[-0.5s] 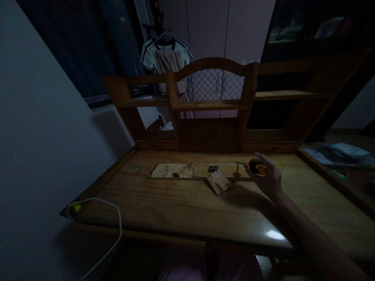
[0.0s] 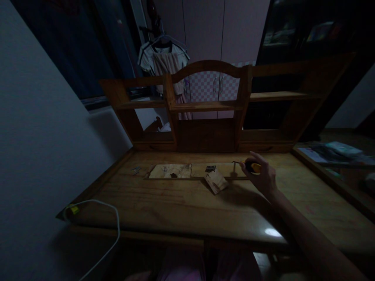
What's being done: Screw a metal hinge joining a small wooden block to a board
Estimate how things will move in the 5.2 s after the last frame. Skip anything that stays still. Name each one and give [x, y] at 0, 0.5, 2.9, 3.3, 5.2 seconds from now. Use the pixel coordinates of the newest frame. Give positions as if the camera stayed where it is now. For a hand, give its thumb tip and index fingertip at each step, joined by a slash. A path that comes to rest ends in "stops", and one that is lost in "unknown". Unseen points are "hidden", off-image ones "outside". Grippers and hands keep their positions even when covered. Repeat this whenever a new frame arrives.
yellow and black screwdriver: [250, 166] [251, 165] [250, 165] [250, 165] [259, 160]
right hand: [243, 166]/[254, 152] [244, 166]/[254, 152] [243, 166]/[253, 152] [243, 165]/[253, 151] [257, 160]/[264, 151]

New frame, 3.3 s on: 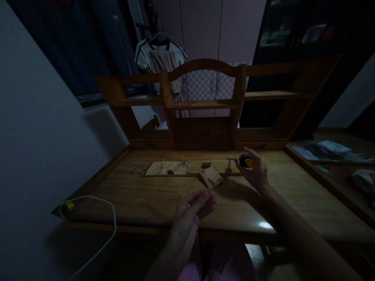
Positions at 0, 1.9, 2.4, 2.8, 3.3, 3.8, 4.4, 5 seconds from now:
yellow and black screwdriver: [244, 162] [252, 157] [255, 156] [257, 157] stops
left hand: [209, 194]/[208, 192] [212, 179]/[213, 176] [206, 170]/[209, 164] [206, 169]/[207, 164] [205, 168]/[203, 169] [202, 166]/[202, 166] [205, 171]/[204, 168] [207, 175]/[206, 170]
right hand: [238, 162]/[247, 148] [250, 156]/[257, 148] [256, 153]/[264, 147] [261, 151]/[269, 149] [265, 152]/[269, 152] stops

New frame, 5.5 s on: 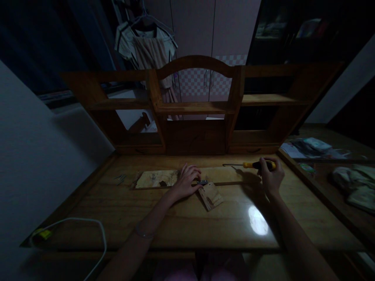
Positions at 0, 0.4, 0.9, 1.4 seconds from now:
metal hinge: [203, 182] [205, 181] [203, 179] [137, 164]
left hand: [201, 185]/[201, 180] [203, 185]/[202, 181] [203, 177]/[201, 177] [129, 170]/[126, 166]

